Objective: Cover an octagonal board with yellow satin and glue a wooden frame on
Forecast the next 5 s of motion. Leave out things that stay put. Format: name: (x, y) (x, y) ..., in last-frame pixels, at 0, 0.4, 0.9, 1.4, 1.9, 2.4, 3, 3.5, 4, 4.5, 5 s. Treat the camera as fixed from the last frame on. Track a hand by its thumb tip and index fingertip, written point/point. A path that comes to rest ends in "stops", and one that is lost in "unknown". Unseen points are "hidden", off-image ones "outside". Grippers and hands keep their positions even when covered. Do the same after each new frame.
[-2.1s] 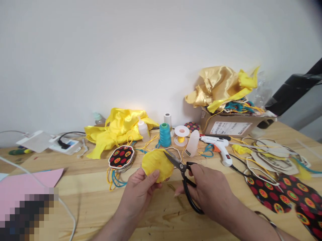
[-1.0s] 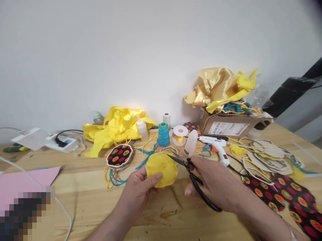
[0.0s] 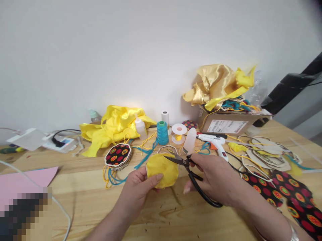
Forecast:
octagonal board covered in yellow satin: (162, 171) (162, 171) (162, 171) (162, 171) (177, 197) (182, 216) (179, 217) (178, 191) (183, 172) (173, 182) (172, 187)
black-handled scissors: (191, 169) (190, 168) (191, 167) (192, 167) (197, 160) (192, 179) (188, 181) (197, 157) (210, 143) (197, 158) (192, 163)
left hand: (163, 175)/(165, 172) (162, 174)/(165, 170) (162, 174)/(165, 172) (163, 175)/(164, 173) (176, 200)/(182, 194) (179, 222)/(185, 213) (175, 192)/(175, 193) (154, 165)/(156, 178) (154, 165)/(150, 181) (165, 180)/(167, 165) (166, 176)/(168, 175)
right hand: (185, 179)/(192, 171) (184, 177)/(194, 171) (185, 175)/(197, 171) (187, 171)/(202, 174) (184, 181)/(193, 174) (185, 202)/(190, 192) (185, 204)/(188, 197) (185, 182)/(189, 174) (191, 163)/(196, 159) (179, 177)/(186, 171) (177, 181)/(184, 176)

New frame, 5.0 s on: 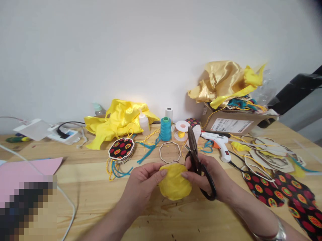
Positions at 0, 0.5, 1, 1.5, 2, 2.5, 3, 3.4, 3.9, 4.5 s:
octagonal board covered in yellow satin: (176, 181) (180, 200) (179, 203) (183, 188) (176, 180) (171, 174) (169, 170) (172, 176) (179, 204) (177, 172)
black-handled scissors: (196, 159) (191, 170) (190, 171) (199, 158) (201, 152) (196, 161) (193, 162) (201, 155) (191, 169) (205, 152)
left hand: (170, 171)/(171, 170) (179, 184)/(182, 189) (181, 184)/(180, 189) (178, 181)/(180, 176) (169, 168)/(171, 168) (164, 163)/(167, 160) (162, 160)/(165, 157) (166, 166)/(169, 164) (179, 182)/(180, 189) (174, 175)/(178, 165)
right hand: (181, 176)/(188, 172) (180, 189)/(189, 184) (179, 189)/(186, 185) (183, 178)/(190, 172) (185, 168)/(192, 166) (181, 180)/(190, 172) (176, 185)/(188, 173) (182, 169)/(193, 168) (180, 190)/(188, 182) (184, 159)/(193, 160)

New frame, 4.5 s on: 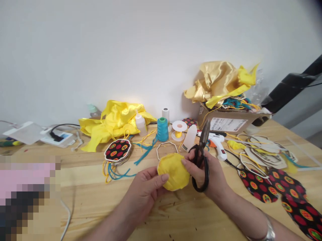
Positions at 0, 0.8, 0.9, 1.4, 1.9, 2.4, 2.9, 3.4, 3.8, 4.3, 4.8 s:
octagonal board covered in yellow satin: (174, 172) (161, 165) stops
black-handled scissors: (201, 152) (195, 154) (192, 156) (191, 167) (190, 166) (190, 166) (189, 166) (190, 165) (190, 164) stops
left hand: (170, 175)/(175, 166) (160, 163)/(164, 158) (160, 163)/(164, 158) (159, 164)/(162, 155) (160, 165)/(163, 156) (160, 166)/(163, 157) (160, 165)/(163, 157) (159, 164)/(163, 156) (159, 165)/(162, 157) (159, 165)/(161, 155) (159, 165)/(161, 154)
right hand: (181, 159)/(189, 160) (176, 169)/(186, 161) (177, 171)/(188, 164) (181, 184)/(189, 165) (180, 182)/(188, 159) (180, 181)/(187, 158) (183, 174)/(189, 160) (185, 171)/(191, 163) (184, 171)/(192, 162) (185, 174)/(193, 161) (187, 168)/(198, 164)

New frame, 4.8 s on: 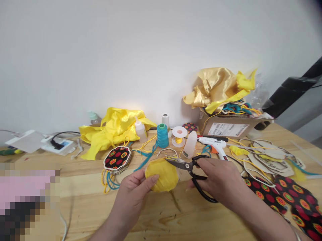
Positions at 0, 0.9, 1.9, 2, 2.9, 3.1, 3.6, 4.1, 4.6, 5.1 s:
octagonal board covered in yellow satin: (162, 175) (163, 176) (169, 189) (169, 189) (169, 189) (170, 190) (169, 190) (162, 175) (156, 170) (150, 165)
black-handled scissors: (193, 171) (196, 169) (196, 179) (196, 179) (197, 177) (196, 176) (196, 175) (206, 170) (243, 188) (244, 192)
left hand: (159, 175)/(161, 162) (160, 175)/(163, 167) (169, 186)/(171, 181) (169, 186)/(172, 181) (169, 186)/(172, 181) (169, 186)/(172, 182) (170, 187)/(172, 183) (161, 174)/(163, 167) (154, 169)/(157, 164) (151, 167)/(151, 159)
right hand: (188, 177)/(199, 172) (190, 173)/(202, 174) (191, 194)/(200, 178) (191, 194)/(200, 179) (193, 191)/(203, 177) (195, 186)/(202, 174) (200, 172)/(202, 172) (206, 176)/(213, 171) (258, 189)/(252, 192) (157, 169)/(155, 164)

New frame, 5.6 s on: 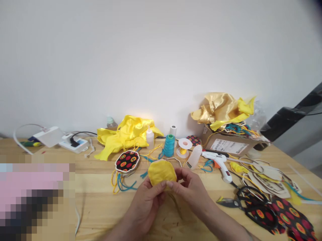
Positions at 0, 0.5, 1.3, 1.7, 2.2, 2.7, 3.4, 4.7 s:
octagonal board covered in yellow satin: (162, 175) (162, 178) (169, 189) (171, 192) (175, 202) (175, 201) (176, 205) (177, 208)
left hand: (168, 180)/(167, 165) (171, 182)/(168, 166) (169, 180)/(168, 173) (169, 180)/(171, 178) (175, 189)/(176, 190) (176, 187)/(175, 190) (176, 191)/(176, 194) (177, 190)/(178, 199)
right hand: (166, 183)/(166, 174) (170, 173)/(168, 169) (171, 182)/(169, 185) (173, 181)/(170, 176) (178, 180)/(176, 180) (192, 163)/(198, 176) (183, 172)/(184, 182) (176, 187)/(177, 194)

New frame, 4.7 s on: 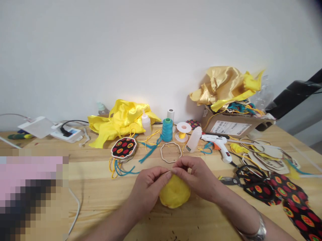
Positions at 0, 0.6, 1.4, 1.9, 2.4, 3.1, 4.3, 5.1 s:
octagonal board covered in yellow satin: (175, 189) (176, 184) (177, 177) (178, 183) (178, 187) (171, 171) (171, 187) (177, 159)
left hand: (174, 173)/(176, 181) (172, 169)/(174, 173) (171, 168)/(175, 172) (172, 171)/(174, 183) (174, 174)/(175, 186) (163, 161)/(167, 161) (169, 167)/(172, 171) (161, 159)/(157, 154)
right hand: (173, 169)/(175, 176) (175, 164)/(176, 170) (178, 156)/(179, 165) (173, 165)/(174, 170) (171, 171)/(175, 175) (183, 147)/(179, 161) (173, 170)/(177, 180) (184, 147)/(183, 155)

